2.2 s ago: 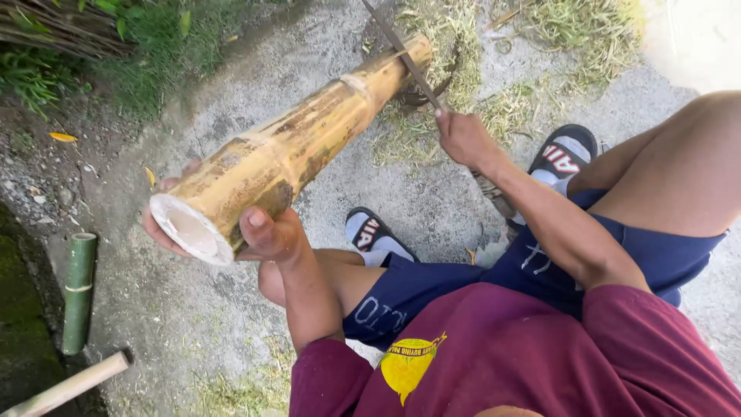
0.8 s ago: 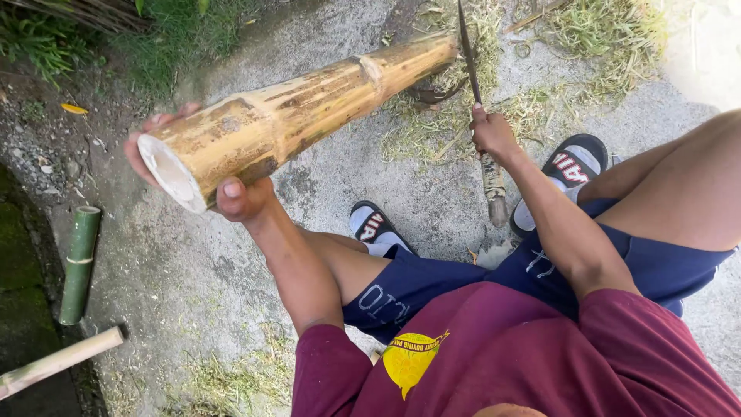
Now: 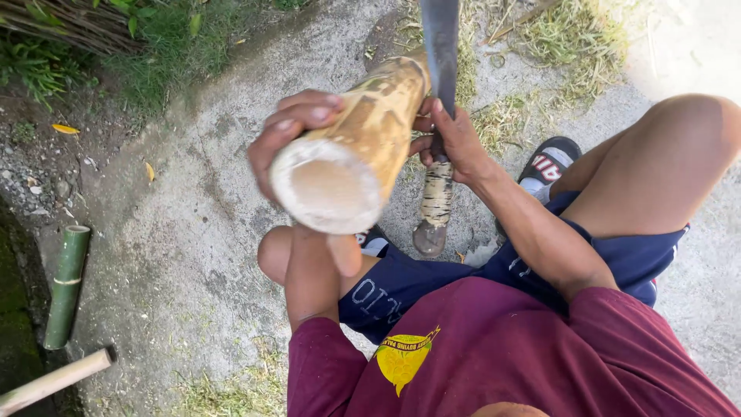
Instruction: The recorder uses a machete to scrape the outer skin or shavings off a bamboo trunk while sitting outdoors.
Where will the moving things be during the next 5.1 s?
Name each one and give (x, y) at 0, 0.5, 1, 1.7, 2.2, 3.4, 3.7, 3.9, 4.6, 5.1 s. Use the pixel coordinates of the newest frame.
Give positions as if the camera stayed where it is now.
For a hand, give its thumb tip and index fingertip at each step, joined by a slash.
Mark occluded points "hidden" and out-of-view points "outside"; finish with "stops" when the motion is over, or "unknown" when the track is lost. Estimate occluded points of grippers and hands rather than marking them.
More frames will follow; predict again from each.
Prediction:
thick scraped bamboo trunk: (365, 133) (420, 152) (245, 105) (238, 58) (262, 105) (313, 111) (312, 109) (310, 105) (312, 108) (305, 110)
machete with wrapped handle: (443, 87) (453, 91) (530, 45) (437, 81) (370, 114) (388, 103) (391, 102) (388, 106) (414, 95) (402, 101)
left hand: (315, 161)/(293, 119) (393, 74)/(424, 78) (238, 110)/(219, 76) (187, 62)/(122, 68) (172, 144)/(64, 124) (258, 200)/(130, 149) (257, 195)/(129, 138) (263, 195)/(132, 143) (272, 199)/(147, 146) (255, 191)/(130, 147)
right hand: (436, 103)/(426, 114) (449, 115)/(441, 117) (511, 54)/(509, 79) (444, 103)/(437, 106) (410, 135)/(419, 139) (415, 130)/(426, 140) (419, 131)/(431, 144) (411, 151)/(421, 148) (430, 114)/(441, 131) (426, 126)/(434, 141)

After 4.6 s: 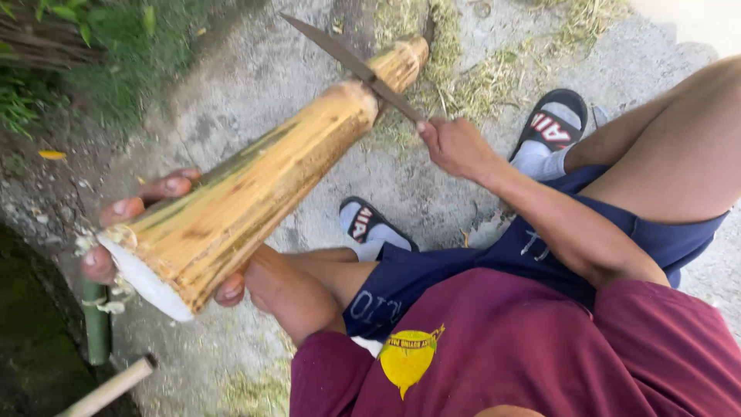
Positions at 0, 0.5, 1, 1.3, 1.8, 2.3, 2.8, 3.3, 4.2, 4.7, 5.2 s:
thick scraped bamboo trunk: (278, 168) (271, 172) (290, 174) (280, 175) (281, 174) (276, 168) (250, 170) (258, 165) (250, 167) (248, 167) (247, 153)
machete with wrapped handle: (396, 101) (384, 106) (353, 158) (344, 168) (406, 94) (419, 68) (362, 116) (386, 94) (399, 86) (355, 125) (367, 88)
left hand: (253, 278)/(101, 268) (232, 279)/(83, 272) (253, 292)/(109, 264) (252, 295)/(108, 270) (248, 287)/(107, 264) (241, 288)/(87, 273) (209, 266)/(65, 278) (188, 263)/(62, 277) (193, 252)/(76, 280) (176, 245)/(73, 270) (179, 244)/(76, 272)
right hand: (415, 121)/(431, 134) (413, 132)/(425, 144) (398, 165)/(409, 167) (395, 174)/(409, 171) (423, 110)/(438, 126) (434, 95)/(449, 120) (399, 144)/(413, 152) (406, 127)/(417, 138) (414, 119)/(426, 137) (391, 158)/(406, 163) (400, 133)/(412, 139)

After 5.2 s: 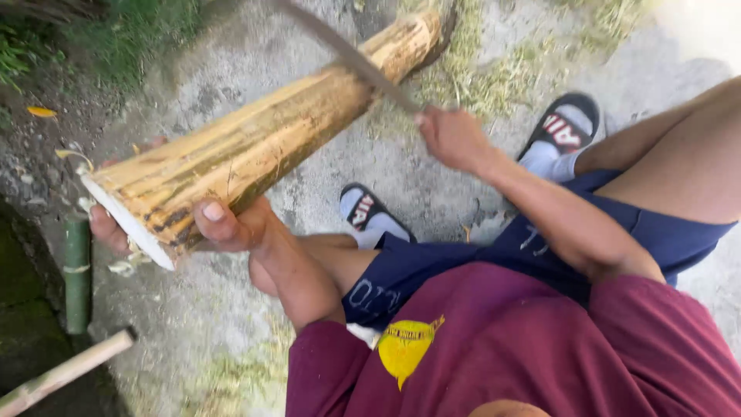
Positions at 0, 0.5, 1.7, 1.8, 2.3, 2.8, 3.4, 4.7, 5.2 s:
thick scraped bamboo trunk: (272, 130) (276, 143) (283, 151) (279, 153) (279, 157) (253, 144) (268, 134) (271, 145) (269, 146)
machete with wrapped handle: (388, 87) (375, 127) (383, 112) (364, 134) (395, 97) (442, 85) (375, 98) (402, 75) (356, 102)
left hand: (196, 211)/(89, 228) (197, 204)/(91, 218) (202, 225)/(96, 229) (199, 227)/(94, 228) (211, 231)/(99, 236) (174, 194)/(66, 210) (209, 184)/(126, 213) (210, 201)/(130, 234) (205, 205)/(121, 228)
right hand: (415, 133)/(426, 142) (412, 137)/(424, 145) (410, 142)/(421, 148) (411, 145)/(422, 148) (425, 121)/(434, 138) (452, 104)/(464, 134) (411, 136)/(410, 115) (425, 113)/(422, 103) (412, 130)/(403, 114)

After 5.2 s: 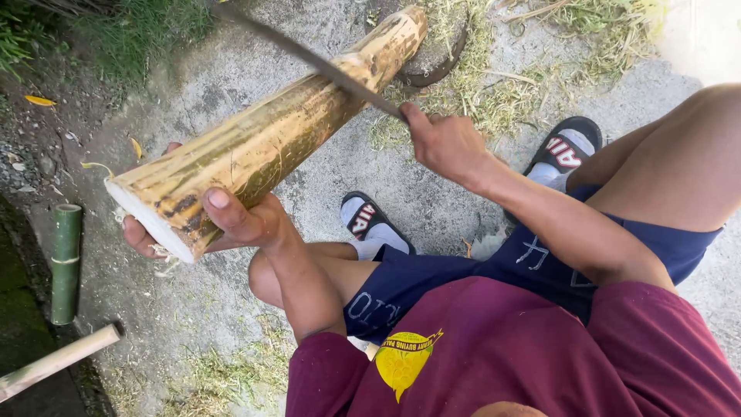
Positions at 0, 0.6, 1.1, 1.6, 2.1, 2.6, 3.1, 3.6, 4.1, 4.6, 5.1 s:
thick scraped bamboo trunk: (276, 132) (281, 130) (274, 133) (269, 121) (262, 141) (260, 127) (291, 126) (291, 124) (286, 129) (288, 127) (283, 131)
machete with wrapped handle: (365, 93) (407, 77) (345, 111) (414, 69) (455, 73) (396, 85) (339, 133) (389, 89) (385, 92) (386, 85) (384, 92)
left hand: (207, 189)/(118, 208) (222, 179)/(152, 223) (210, 181)/(131, 209) (210, 172)/(147, 202) (184, 189)/(110, 211) (217, 187)/(109, 165) (235, 196)/(151, 165) (236, 199)/(157, 177) (232, 209)/(150, 178) (234, 200)/(152, 176) (227, 206)/(151, 169)
right hand: (419, 125)/(412, 108) (431, 119)/(427, 108) (403, 145)/(395, 125) (437, 109)/(434, 99) (473, 95)/(478, 92) (421, 100)/(423, 124) (390, 153)/(402, 150) (408, 122)/(418, 129) (417, 120)/(428, 134) (410, 128)/(423, 129) (414, 125)/(428, 138)

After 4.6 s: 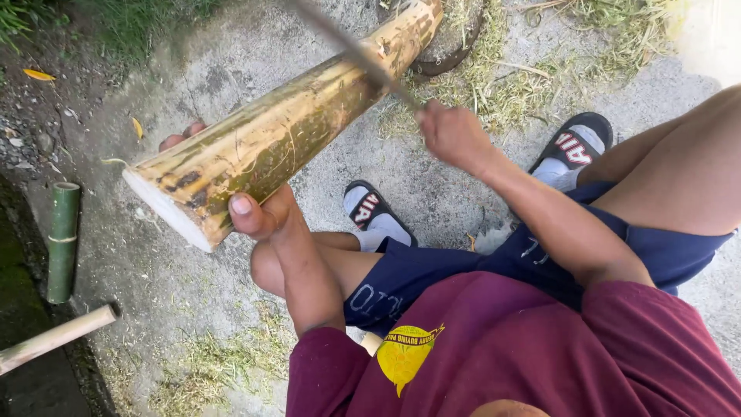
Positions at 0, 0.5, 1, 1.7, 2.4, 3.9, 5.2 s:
machete with wrapped handle: (391, 82) (389, 89) (371, 111) (366, 106) (367, 102) (357, 117) (446, 76)
left hand: (233, 195)/(148, 166) (226, 201)/(148, 159) (226, 203)/(148, 159) (234, 187)/(149, 158) (239, 193)/(159, 166) (232, 168)/(174, 159) (204, 177)/(148, 168)
right hand: (414, 127)/(427, 129) (418, 124)/(431, 138) (406, 137)/(421, 135) (413, 124)/(424, 131) (411, 125)/(418, 131) (400, 136)/(415, 133) (452, 102)/(459, 119)

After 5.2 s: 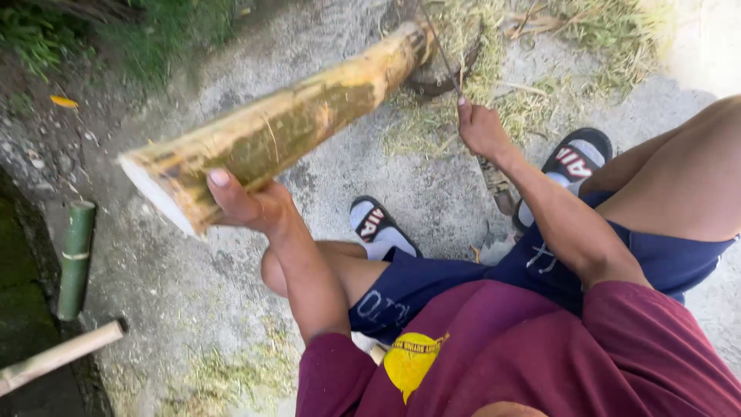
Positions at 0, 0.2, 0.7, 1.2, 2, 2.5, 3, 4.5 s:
thick scraped bamboo trunk: (287, 120) (275, 96) (283, 103) (310, 122) (307, 117) (314, 117) (313, 121) (308, 115)
machete with wrapped handle: (453, 79) (443, 83) (404, 90) (396, 91) (379, 103) (410, 85) (416, 81) (400, 88)
left hand: (214, 167)/(159, 158) (210, 155)/(157, 153) (231, 155)/(182, 117) (258, 185)/(179, 163) (256, 190)/(171, 164) (265, 185)/(180, 164) (266, 196)/(182, 163) (256, 190)/(178, 155)
right hand: (458, 103)/(465, 122) (454, 98)/(459, 118) (422, 116)/(433, 133) (420, 123)/(435, 130) (419, 132)/(430, 140) (426, 138)/(438, 136) (446, 110)/(451, 136) (422, 127)/(438, 134)

